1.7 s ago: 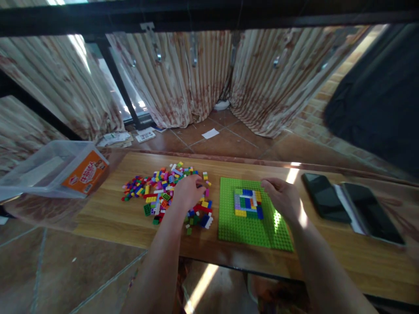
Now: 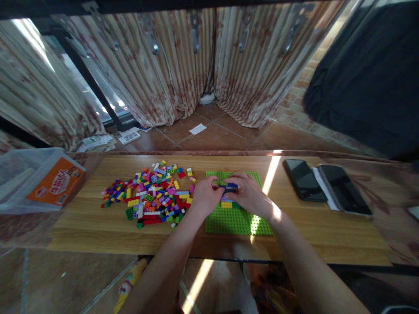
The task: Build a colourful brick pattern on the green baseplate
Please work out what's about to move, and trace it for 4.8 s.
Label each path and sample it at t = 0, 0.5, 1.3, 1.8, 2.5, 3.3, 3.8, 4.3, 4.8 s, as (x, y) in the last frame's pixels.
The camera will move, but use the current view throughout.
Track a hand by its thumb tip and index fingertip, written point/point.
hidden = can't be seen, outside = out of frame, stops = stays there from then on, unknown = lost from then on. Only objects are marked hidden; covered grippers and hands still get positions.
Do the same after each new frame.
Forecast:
small red brick: (181, 174) (181, 174) (181, 174) (181, 174) (182, 175) (212, 179) (229, 185) (234, 187) (231, 189)
left hand: (222, 189)/(219, 180) (222, 190)/(219, 182) (225, 189)/(220, 182) (225, 191)/(220, 184) (181, 178)/(185, 172) (211, 180)/(212, 171) (230, 186)/(230, 178) (216, 183)/(219, 177) (218, 185)/(222, 179)
right hand: (225, 194)/(223, 183) (223, 195)/(222, 182) (255, 169)/(253, 168) (245, 174)/(243, 173) (240, 174)/(239, 172) (237, 178)/(234, 172) (228, 189)/(224, 182) (232, 190)/(230, 187) (232, 190)/(224, 188)

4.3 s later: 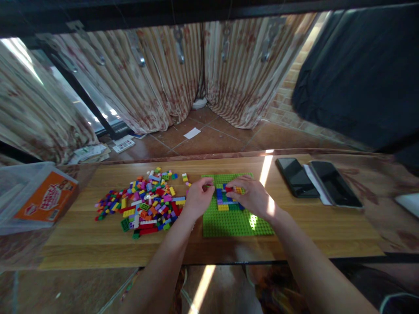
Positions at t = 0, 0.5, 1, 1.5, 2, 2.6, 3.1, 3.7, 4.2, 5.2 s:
left hand: (212, 187)/(215, 180) (214, 189)/(217, 183) (215, 189)/(219, 184) (216, 189)/(219, 183) (221, 188)/(219, 184) (221, 189)/(219, 185) (220, 187)/(218, 185) (173, 180)/(178, 175) (172, 188)/(176, 180) (163, 180)/(162, 171)
right hand: (228, 193)/(226, 190) (228, 193)/(220, 191) (228, 191)/(218, 187) (234, 186)/(228, 181) (232, 187)/(225, 181) (228, 186)/(227, 180) (228, 185)/(228, 179) (244, 172)/(244, 171) (239, 174)/(240, 173) (237, 176)/(237, 174)

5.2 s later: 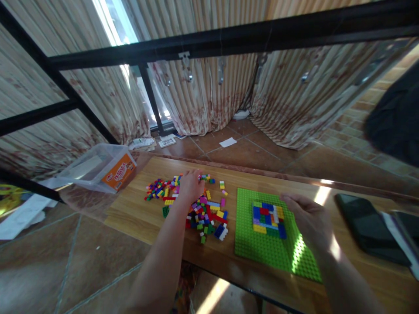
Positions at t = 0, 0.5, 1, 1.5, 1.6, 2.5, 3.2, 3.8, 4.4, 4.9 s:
left hand: (202, 180)/(203, 172) (207, 186)/(210, 180) (209, 186)/(211, 182) (215, 182)/(215, 177) (223, 181)/(222, 175) (272, 204)/(266, 188) (276, 206)/(272, 196) (277, 207)/(272, 197) (280, 207)/(274, 201) (282, 209)/(272, 204)
right hand: (284, 199)/(282, 196) (282, 198)/(279, 197) (279, 196)/(272, 194) (281, 195)/(273, 193) (278, 196)/(271, 192) (264, 206)/(262, 196) (267, 207)/(263, 194) (267, 207)/(262, 194) stops

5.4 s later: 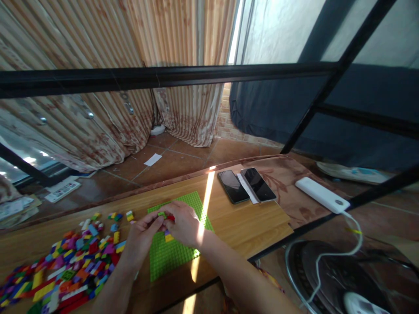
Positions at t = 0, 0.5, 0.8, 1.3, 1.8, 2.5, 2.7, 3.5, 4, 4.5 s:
small lime green brick: (162, 215) (179, 208) (178, 215) (178, 221) (179, 218) (180, 218) (179, 218) (179, 218) hidden hidden
left hand: (167, 217)/(169, 215) (155, 217)/(157, 211) (158, 219)/(162, 213) (161, 221)/(164, 215) (162, 222)/(165, 215) (172, 227)/(176, 223) (172, 228)/(176, 223) (172, 229)/(177, 222) (177, 231)/(181, 220) (177, 229)/(181, 220)
right hand: (165, 222)/(157, 215) (181, 211)/(176, 205) (180, 219)/(175, 214) (180, 223)/(176, 217) (179, 220)/(176, 215) (181, 220)/(176, 215) (180, 220)/(175, 216) (181, 219)/(174, 215) (186, 212)/(182, 207) (186, 212)/(182, 206)

